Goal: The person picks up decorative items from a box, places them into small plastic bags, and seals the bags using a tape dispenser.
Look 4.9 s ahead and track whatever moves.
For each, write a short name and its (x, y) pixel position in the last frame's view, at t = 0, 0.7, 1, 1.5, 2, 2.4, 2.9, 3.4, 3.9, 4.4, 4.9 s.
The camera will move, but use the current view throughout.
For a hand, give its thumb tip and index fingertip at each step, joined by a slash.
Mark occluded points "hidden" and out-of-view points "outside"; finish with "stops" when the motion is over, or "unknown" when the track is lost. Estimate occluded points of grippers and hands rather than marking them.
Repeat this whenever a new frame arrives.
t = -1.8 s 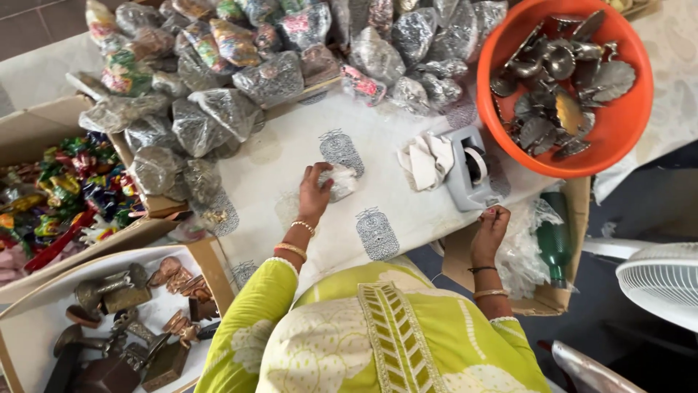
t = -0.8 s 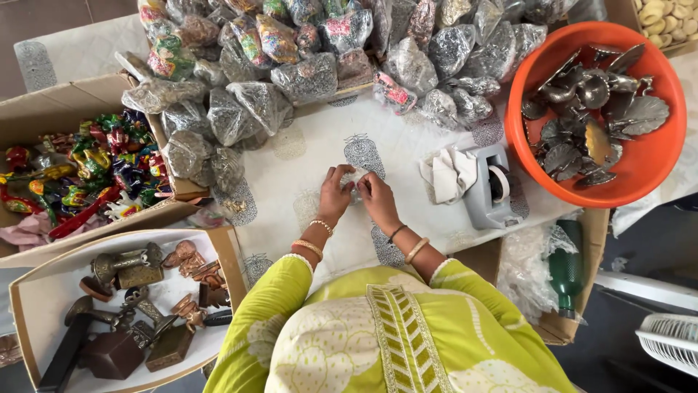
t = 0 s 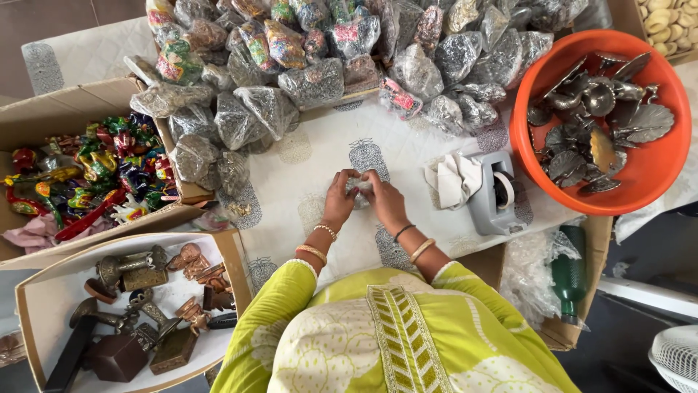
small plastic-wrapped ornament: (359, 191) (362, 189) (356, 189) (359, 184) (359, 184) (356, 172) (356, 172) (355, 175) (345, 176) (349, 187) (344, 193)
left hand: (356, 190)/(356, 175) (356, 187)/(354, 173) (350, 181)/(352, 176) (348, 169)/(355, 167) (346, 171)/(350, 168) (335, 163)/(342, 161) (335, 165)/(339, 164) (338, 170)/(338, 161) (322, 171)/(325, 163) (328, 180)/(329, 176) (321, 190)/(327, 183)
right hand: (362, 189)/(365, 176) (374, 188)/(380, 172) (367, 199)/(358, 178) (374, 170)/(369, 178) (373, 167)/(365, 177) (381, 171)/(371, 172) (370, 176)/(366, 173) (364, 178)/(365, 169) (378, 176)/(366, 177) (362, 187)/(359, 193) (358, 191)/(356, 198)

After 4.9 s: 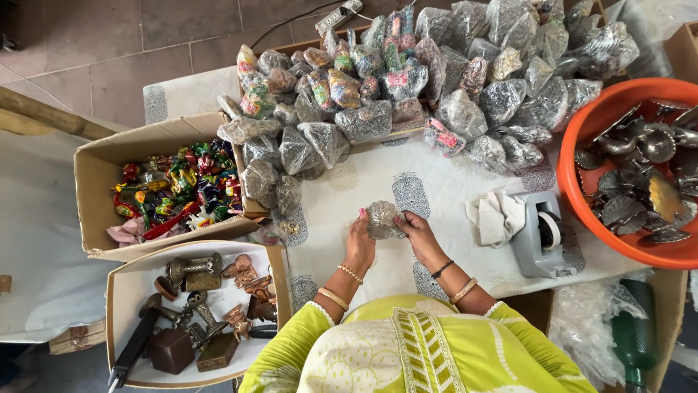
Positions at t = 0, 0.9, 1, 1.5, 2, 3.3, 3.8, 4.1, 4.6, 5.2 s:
small plastic-wrapped ornament: (383, 219) (383, 208) (383, 201) (389, 155) (398, 138) (550, 42) (566, 48) (548, 61) stops
left hand: (362, 215)/(369, 210) (361, 201)/(367, 199) (362, 194)/(370, 193) (371, 147)/(372, 148) (391, 130)/(390, 140) (552, 19)/(536, 36) (575, 24)/(564, 28) (546, 39)/(540, 38) (546, 39)/(550, 30) (367, 272)/(371, 257)
right hand: (396, 218)/(394, 224) (442, 221)/(447, 214) (442, 221)/(447, 213) (443, 215)/(448, 207) (443, 215)/(447, 208) (438, 222)/(442, 219) (439, 222)/(444, 220) (441, 220)/(444, 215) (441, 220)/(444, 216) (436, 223)/(439, 220)

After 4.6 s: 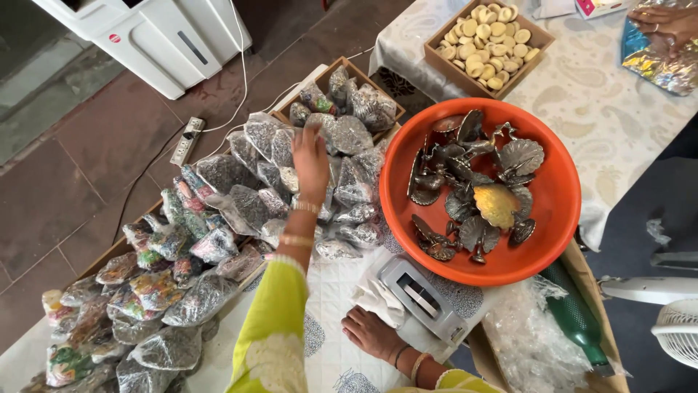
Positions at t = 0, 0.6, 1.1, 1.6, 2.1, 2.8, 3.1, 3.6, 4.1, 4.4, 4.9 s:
left hand: (321, 136)/(320, 127) outside outside outside outside outside outside outside outside outside outside
right hand: (344, 334)/(346, 327) (339, 343)/(340, 337) (351, 351)/(347, 343) (362, 351)/(353, 336) (360, 351)/(351, 336) (359, 345)/(351, 328) (362, 339)/(354, 323) (376, 347)/(368, 333) unknown

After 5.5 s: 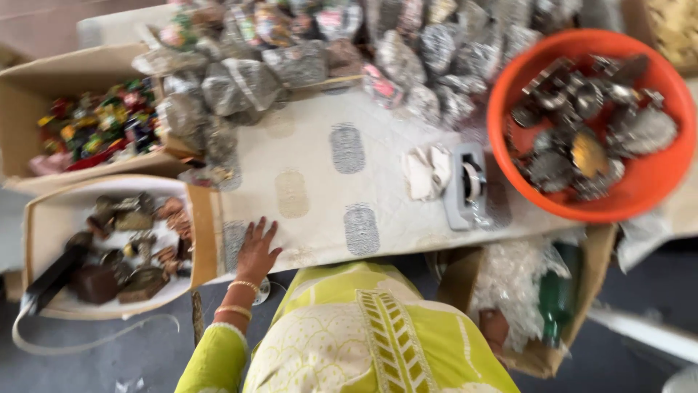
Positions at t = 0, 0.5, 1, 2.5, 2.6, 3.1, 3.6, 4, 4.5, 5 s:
clear plastic wrapping sheet: hidden hidden (503, 336) (492, 278) (472, 263) (443, 249) (410, 230) (334, 196) (292, 192) (284, 177)
left hand: (281, 250)/(276, 222) (288, 242)/(285, 214) (285, 241)/(285, 213) (333, 235)/(333, 225) (372, 240)/(378, 228) (427, 249)/(433, 226) (393, 218)/(399, 204) (313, 190)/(318, 172) (264, 197)/(281, 178) (259, 183)/(280, 174)
right hand: (480, 309)/(487, 308) (478, 313)/(489, 311) (521, 326)/(518, 332) (507, 269)/(513, 263) (469, 257)/(485, 250) (472, 263)/(491, 254) (522, 289)/(527, 287) (463, 304)/(465, 301) (466, 294)/(475, 298) (372, 236)/(373, 223)

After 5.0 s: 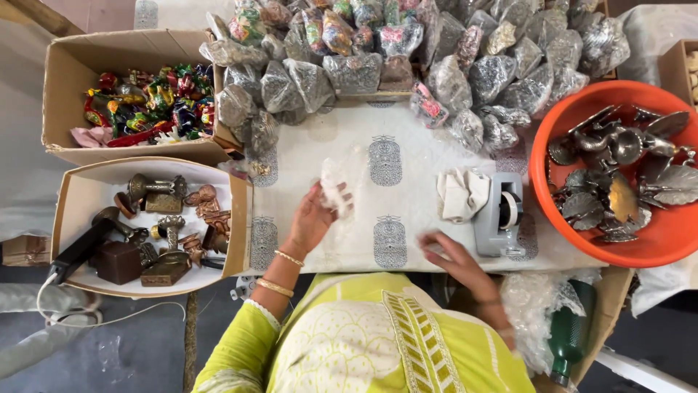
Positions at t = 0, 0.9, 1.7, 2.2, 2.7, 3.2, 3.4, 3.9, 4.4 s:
clear plastic wrapping sheet: (340, 186) (369, 172) (362, 140) (366, 165) (366, 180) (369, 181) (369, 178) (374, 177) (378, 174)
left hand: (316, 188)/(335, 181) (345, 186)/(335, 162) (342, 178)/(346, 152) (339, 180)/(337, 168) (346, 192)/(333, 162) (370, 216)/(378, 188) (369, 219)/(378, 192) stops
right hand: (424, 257)/(422, 243) (382, 172)/(389, 153) (380, 171)/(384, 147) (386, 198)/(390, 191) (388, 210)/(393, 184) (391, 177)/(394, 151) (394, 160)/(401, 138) (409, 134)/(418, 135) (410, 121)/(407, 119)

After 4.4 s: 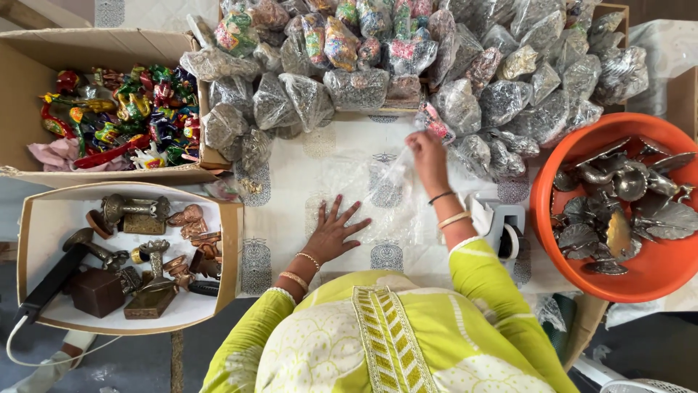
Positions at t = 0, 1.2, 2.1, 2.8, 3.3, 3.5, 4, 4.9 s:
clear plastic wrapping sheet: (373, 199) (380, 188) (382, 188) (385, 192) (385, 198) stops
left hand: (359, 244)/(370, 220) (357, 243)/(368, 219) (360, 235)/(360, 193) (362, 234)/(361, 191) (362, 233)/(359, 190) (362, 231)/(354, 188) stops
right hand: (409, 146)/(406, 144) (486, 138)/(481, 130) (451, 159)/(453, 160) (564, 176)/(563, 182) (403, 209)/(415, 207) (421, 217)/(432, 223) (418, 196)/(432, 189) (447, 184)/(444, 183)

